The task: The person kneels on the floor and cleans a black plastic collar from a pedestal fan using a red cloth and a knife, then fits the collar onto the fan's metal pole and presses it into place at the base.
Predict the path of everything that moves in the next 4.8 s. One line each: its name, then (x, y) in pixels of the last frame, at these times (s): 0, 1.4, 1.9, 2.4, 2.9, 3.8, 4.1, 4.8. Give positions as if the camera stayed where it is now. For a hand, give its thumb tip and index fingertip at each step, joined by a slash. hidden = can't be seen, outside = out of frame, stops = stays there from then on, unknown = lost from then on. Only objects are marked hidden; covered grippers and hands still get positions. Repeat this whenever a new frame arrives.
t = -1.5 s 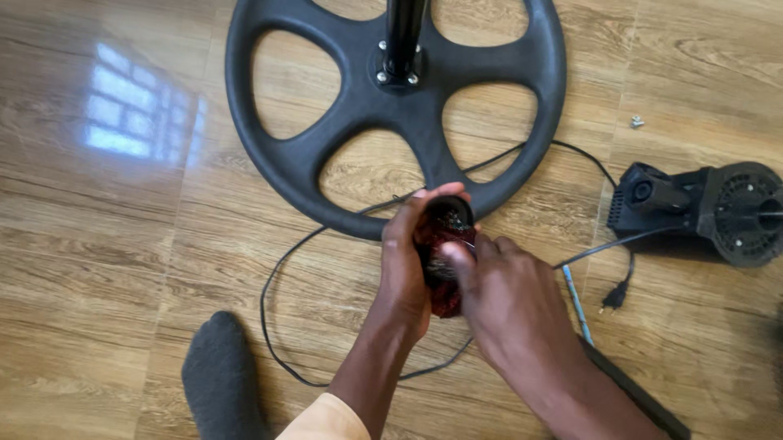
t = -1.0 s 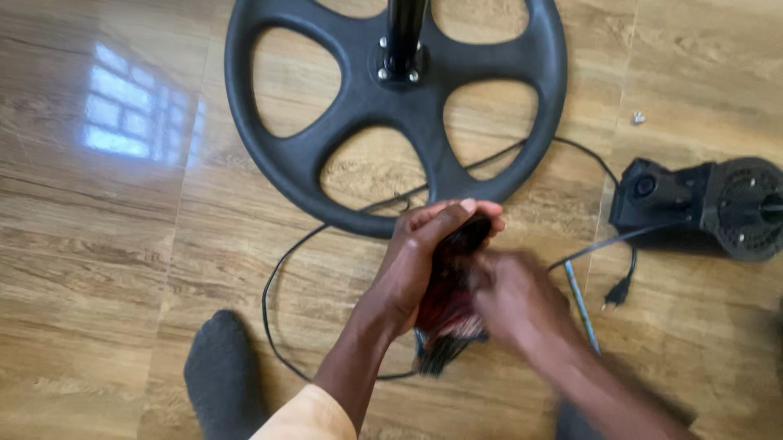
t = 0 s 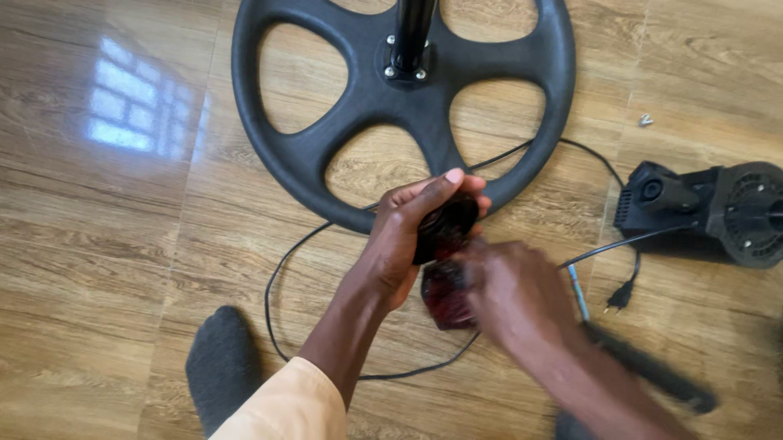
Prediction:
black plastic collar ring: (445, 226) (434, 266) (407, 210) (437, 204) (409, 233) (415, 244) (436, 237) (403, 221)
red patterned cloth: (448, 291) (443, 253) (469, 272) (438, 279) (463, 270) (468, 275) (445, 282) (445, 343)
black-handled knife: (606, 341) (586, 320) (649, 287) (597, 305) (503, 214) (649, 260) (598, 300) (548, 374)
left hand: (453, 176)/(477, 191) (435, 197)/(459, 206) (374, 152)/(418, 153) (423, 163)/(456, 179) (336, 182)/(405, 187) (357, 185)/(421, 196) (427, 183)/(454, 204) (371, 180)/(419, 165)
right hand: (469, 265)/(469, 267) (450, 236)/(462, 240) (468, 231)/(485, 224) (423, 237)/(420, 224) (480, 221)/(480, 226) (464, 253)/(468, 247) (455, 242)/(460, 222) (451, 300)/(448, 310)

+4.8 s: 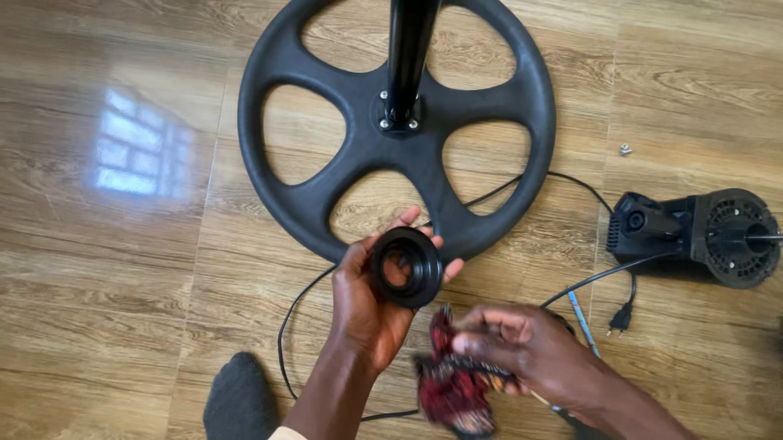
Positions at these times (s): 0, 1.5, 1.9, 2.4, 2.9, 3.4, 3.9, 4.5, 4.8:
black plastic collar ring: (405, 266) (417, 267) (424, 248) (443, 256) (455, 223) (444, 240) (434, 255) (427, 247) (425, 263)
red patterned cloth: (453, 381) (456, 304) (446, 285) (447, 301) (468, 253) (454, 286) (471, 292) (461, 284) (453, 274)
black-handled knife: (553, 407) (639, 399) (662, 373) (597, 342) (504, 206) (629, 356) (638, 354) (648, 352) (612, 340)
left hand: (372, 231)/(416, 213) (448, 304)/(436, 234) (399, 213)/(444, 216) (439, 211)/(472, 220) (451, 184)/(480, 191) (450, 212)/(479, 222) (460, 270)/(453, 268) (428, 280)/(452, 221) (435, 277)/(449, 228)
right hand: (455, 339)/(453, 347) (469, 259)/(477, 272) (463, 242)/(475, 262) (460, 257)/(472, 267) (480, 205)/(488, 209) (468, 243)/(479, 256) (478, 236)/(484, 265) (460, 234)/(477, 231) (458, 255)/(474, 255)

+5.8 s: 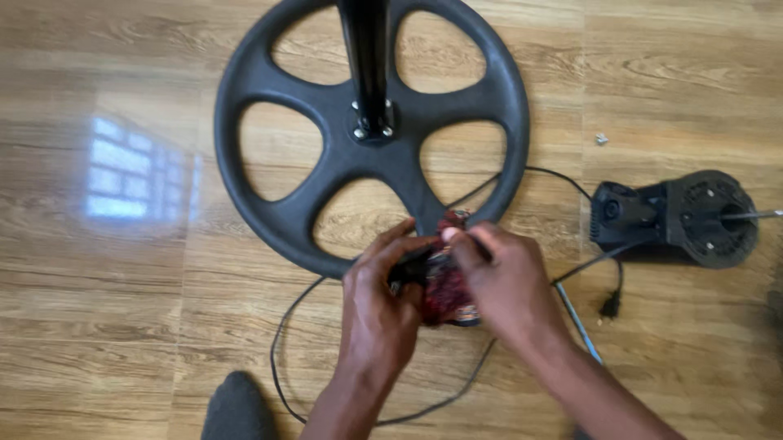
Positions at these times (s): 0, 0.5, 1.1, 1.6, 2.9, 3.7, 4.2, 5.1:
black plastic collar ring: (410, 268) (404, 250) (405, 253) (408, 277) (406, 262) (396, 280) (391, 287) (380, 282)
red patterned cloth: (448, 284) (447, 298) (449, 273) (426, 281) (439, 308) (415, 267) (417, 265) (414, 296)
black-handled knife: (524, 374) (502, 374) (624, 327) (588, 335) (523, 364) (580, 372) hidden hidden
left hand: (404, 290)/(428, 238) (424, 275)/(421, 251) (421, 277)/(420, 246) (425, 277)/(428, 262) (414, 302)/(416, 236) (404, 276)/(408, 237) (417, 300)/(409, 260) (361, 267)/(382, 260)
right hand: (442, 228)/(448, 248) (468, 246)/(449, 255) (437, 243)/(444, 243) (434, 288)/(449, 277) (447, 259)/(438, 265) (416, 273)/(429, 269) (413, 271)/(428, 262) (408, 284)/(411, 271)

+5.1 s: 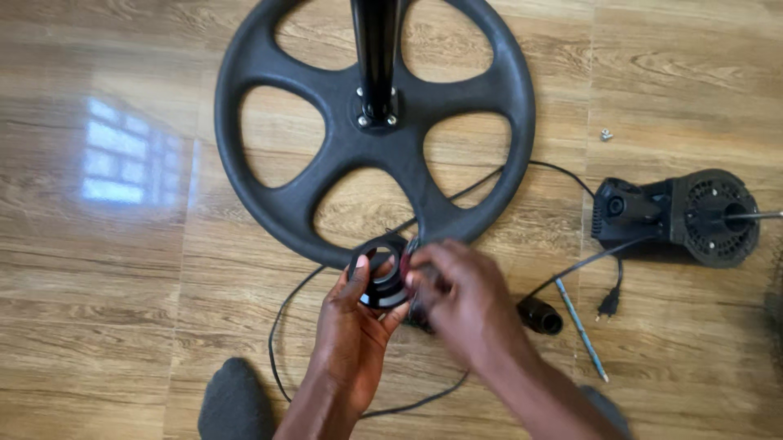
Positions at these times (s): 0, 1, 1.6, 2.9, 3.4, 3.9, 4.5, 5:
black plastic collar ring: (380, 271) (393, 263) (415, 248) hidden hidden hidden hidden hidden
red patterned cloth: (414, 287) (431, 299) (440, 299) hidden (428, 291) stops
black-handled knife: hidden (469, 353) hidden hidden (491, 304) stops
left hand: (362, 255)/(383, 250) (390, 259)/(385, 245) (423, 248)/(407, 218) unknown
right hand: (409, 274)/(412, 262) (434, 269)/(450, 272) (416, 297)/(441, 193) unknown

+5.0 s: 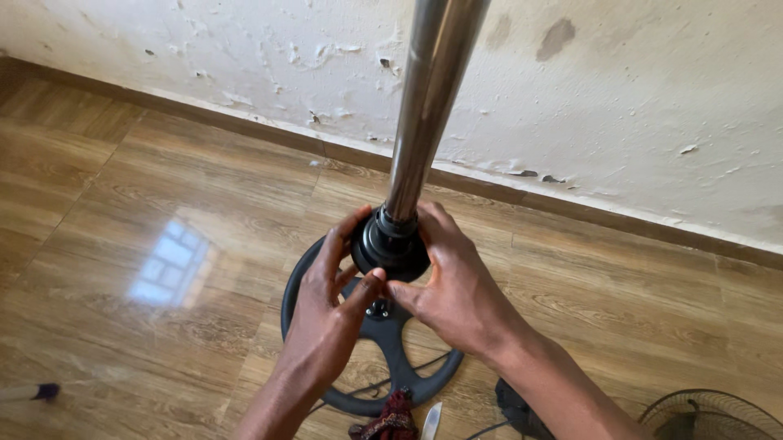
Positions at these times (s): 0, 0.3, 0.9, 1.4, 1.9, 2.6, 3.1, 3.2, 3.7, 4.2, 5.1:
black plastic collar ring: (391, 247) (387, 273) (381, 302) stops
red patterned cloth: (389, 422) (389, 422) (389, 422) (389, 422) (395, 420) (395, 299) (374, 334) (372, 333) (369, 340) (367, 316) (356, 282)
left hand: (384, 273)/(365, 206) (387, 297)/(370, 236) (372, 318)/(373, 283) (377, 320)/(376, 292) (398, 414)/(387, 383) (394, 300)/(391, 281) (392, 303)/(390, 283) (392, 303)/(389, 283) (394, 302)/(391, 276) (354, 310)/(362, 302) (388, 301)/(386, 269)
right hand: (380, 285)/(380, 210) (379, 301)/(382, 241) (370, 326)/(380, 284) (378, 328)/(378, 291) (423, 415)/(424, 428) (391, 315)/(393, 290) (378, 302)/(379, 292) (385, 301)/(384, 295) (382, 298)/(386, 290) (377, 312)/(387, 293) (381, 273)/(394, 265)

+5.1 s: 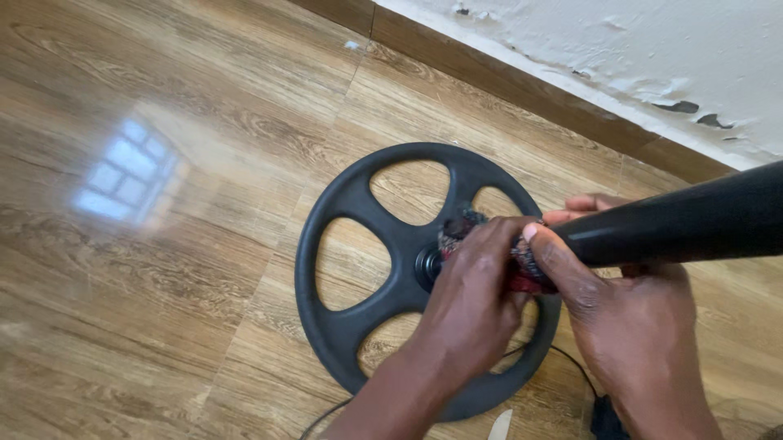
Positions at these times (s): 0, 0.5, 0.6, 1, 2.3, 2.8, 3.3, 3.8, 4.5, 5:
red patterned cloth: (508, 254) outside hidden hidden outside outside outside outside outside outside
small black ribbed sleeve nut: outside outside outside outside outside outside outside (430, 390) (384, 379) (417, 371)
left hand: (521, 286)/(532, 231) outside unknown
right hand: (534, 237)/(549, 225) (672, 277)/(726, 182) outside unknown

